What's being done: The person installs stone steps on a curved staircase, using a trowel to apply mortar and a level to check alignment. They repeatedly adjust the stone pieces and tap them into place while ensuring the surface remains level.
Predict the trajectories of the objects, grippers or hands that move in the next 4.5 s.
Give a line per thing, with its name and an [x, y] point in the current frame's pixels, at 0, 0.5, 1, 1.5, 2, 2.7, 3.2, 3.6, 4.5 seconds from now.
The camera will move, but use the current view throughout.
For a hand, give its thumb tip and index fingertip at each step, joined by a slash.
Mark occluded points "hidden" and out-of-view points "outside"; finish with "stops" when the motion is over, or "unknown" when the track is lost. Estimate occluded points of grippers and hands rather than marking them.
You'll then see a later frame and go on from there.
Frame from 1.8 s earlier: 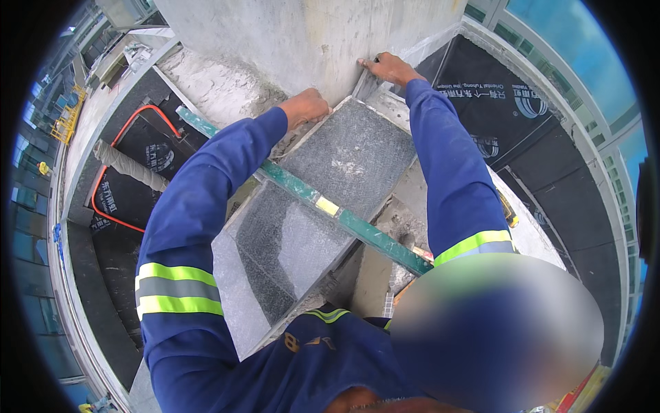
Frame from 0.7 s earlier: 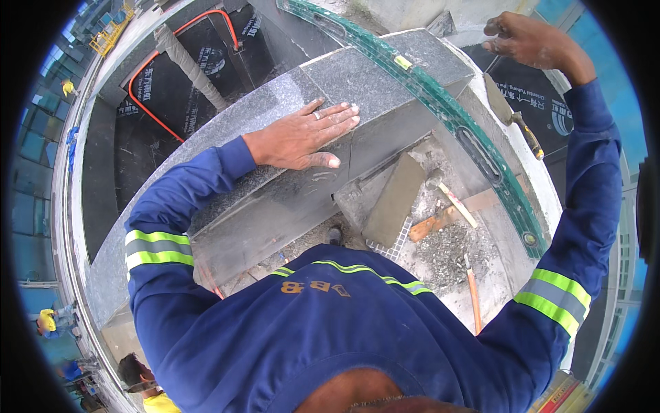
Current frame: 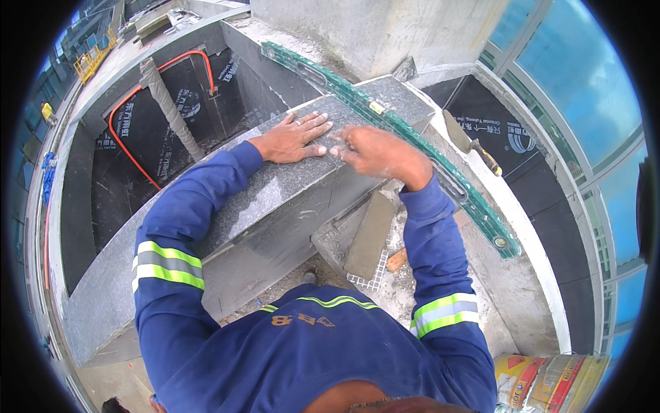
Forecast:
left hand: [323, 152]/[328, 122] [340, 174]/[348, 141] [347, 108]/[348, 86] [392, 102]/[384, 97] [388, 99]/[383, 93] [308, 159]/[311, 127] [314, 136]/[312, 109] [361, 257]/[379, 214] [271, 321]/[270, 327]
right hand: [334, 152]/[345, 146] [373, 204]/[370, 179] [476, 245]/[477, 222] [451, 279]/[452, 260] [459, 268]/[460, 248] [431, 255]/[428, 246] [423, 251]/[419, 246] [421, 251]/[417, 245] [370, 246]/[370, 239]

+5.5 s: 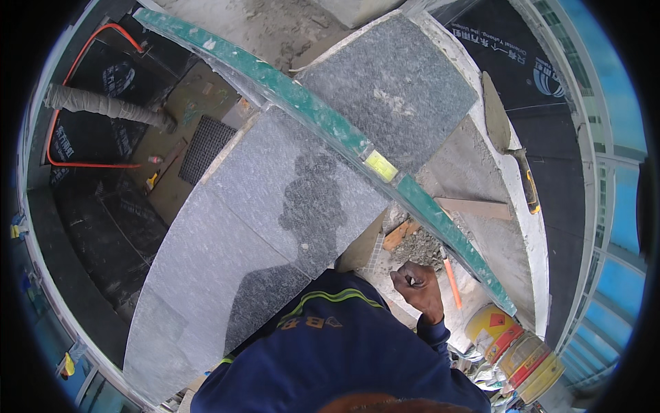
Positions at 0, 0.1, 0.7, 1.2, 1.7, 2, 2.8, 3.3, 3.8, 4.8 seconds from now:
left hand: [282, 260]/[286, 266] [284, 258]/[289, 263] [282, 265]/[287, 267] [283, 359]/[286, 363] [248, 179]/[222, 149] [245, 185]/[224, 149] [246, 185]/[222, 147] [242, 186]/[219, 148] [244, 186]/[219, 148] [247, 189]/[221, 146]
right hand: [391, 279]/[397, 277] [388, 275]/[392, 267] [501, 373]/[504, 353] outside outside outside outside/[448, 3] [461, 13]/[463, 13] [431, 39]/[446, 32] [445, 36]/[450, 22]

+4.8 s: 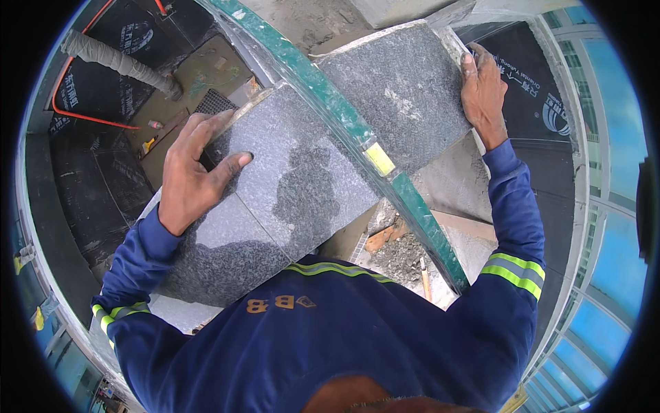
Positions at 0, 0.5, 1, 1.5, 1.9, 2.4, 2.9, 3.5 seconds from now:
right hand: [465, 56]/[473, 44] [455, 66]/[468, 53] [460, 71]/[470, 76] [464, 75]/[470, 81] [464, 82]/[467, 75] [465, 73]/[465, 90] [464, 71]/[468, 88] [450, 82]/[453, 72]

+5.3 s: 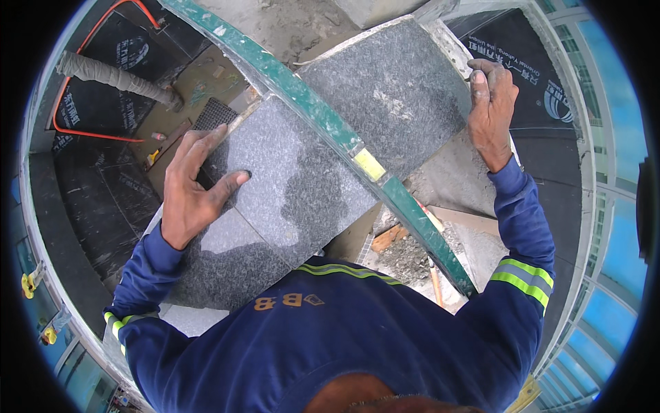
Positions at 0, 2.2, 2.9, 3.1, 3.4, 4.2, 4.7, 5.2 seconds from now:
pointed trowel with yellow-black handle: [506, 153] [506, 153] [506, 153] [506, 153] [506, 153] [506, 153] [506, 143] [421, 159]
right hand: [474, 74]/[471, 65] [603, 260]/[620, 238] [396, 243]/[404, 231] [428, 181]/[443, 174] [453, 150]/[463, 147] [528, 238]/[521, 224] [497, 157]/[494, 148] [415, 212]/[422, 194]

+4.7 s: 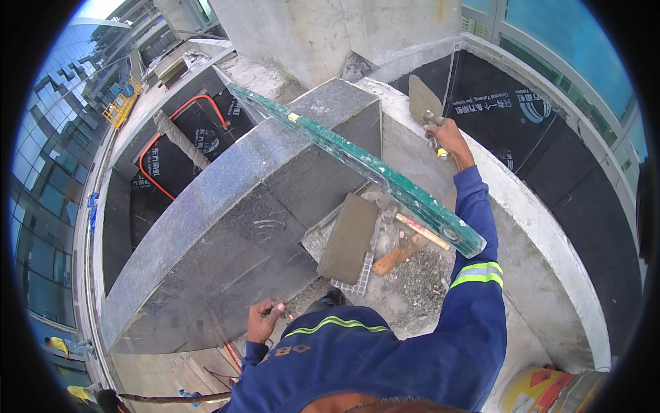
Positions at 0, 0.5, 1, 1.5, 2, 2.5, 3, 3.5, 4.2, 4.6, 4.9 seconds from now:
pointed trowel with yellow-black handle: [431, 117] [375, 157] [403, 136] [399, 142] [404, 141] [408, 146] [416, 147] [445, 120] [410, 109] [431, 122] [426, 149]
left hand: [283, 304]/[287, 306] [300, 288]/[302, 292] [292, 274]/[294, 277] [299, 267]/[302, 270] [299, 264]/[300, 268] [299, 267]/[300, 272] [302, 266]/[303, 269] [300, 269]/[302, 275] [309, 260]/[313, 264] stops
right hand: [426, 126]/[427, 126] [384, 199]/[391, 189] [404, 163]/[413, 165] [407, 162]/[412, 169] [419, 155]/[418, 170] [421, 156]/[422, 170] [428, 156]/[432, 169] [457, 144]/[463, 141] [428, 118]/[437, 117] [449, 135]/[461, 143] [440, 154]/[451, 155]

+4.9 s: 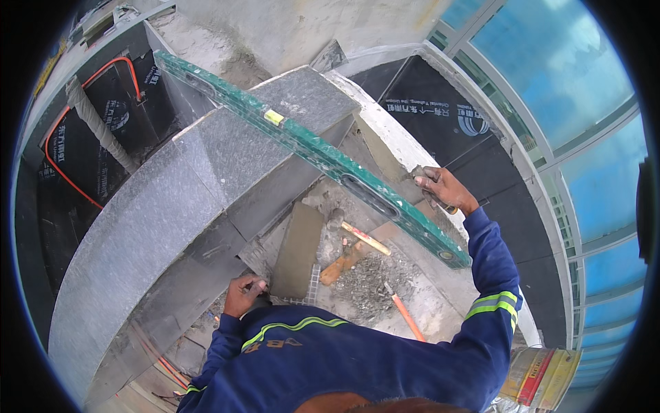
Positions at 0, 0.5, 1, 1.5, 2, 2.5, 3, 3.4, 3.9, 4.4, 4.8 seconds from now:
green spirit level: [273, 121] [273, 121] [273, 121] [273, 121] [273, 121] [273, 121] [273, 121] [273, 121] [237, 130] [219, 134] [214, 136]
pointed trowel with yellow-black handle: [399, 171] [390, 158] [404, 144] [387, 140] [413, 138] [412, 125] [399, 141] [415, 141] [428, 164] [379, 137] [325, 185]
left hand: [263, 283]/[264, 285] [262, 281]/[264, 283] [262, 276]/[262, 277] [255, 273]/[256, 274] [255, 275]/[256, 276] [254, 279]/[255, 281] [275, 268]/[279, 269] [342, 193]/[350, 184] [315, 214]/[316, 202] [281, 227]/[289, 206] [270, 225]/[284, 204]
right hand: [416, 181]/[418, 178] [408, 167]/[409, 169] [422, 150]/[425, 162] [403, 145]/[407, 159] [426, 156]/[432, 154] [430, 157]/[431, 150] [419, 163]/[425, 158] [435, 166]/[438, 157] [439, 190]/[442, 182] [383, 165]/[387, 157] [342, 216]/[346, 205]

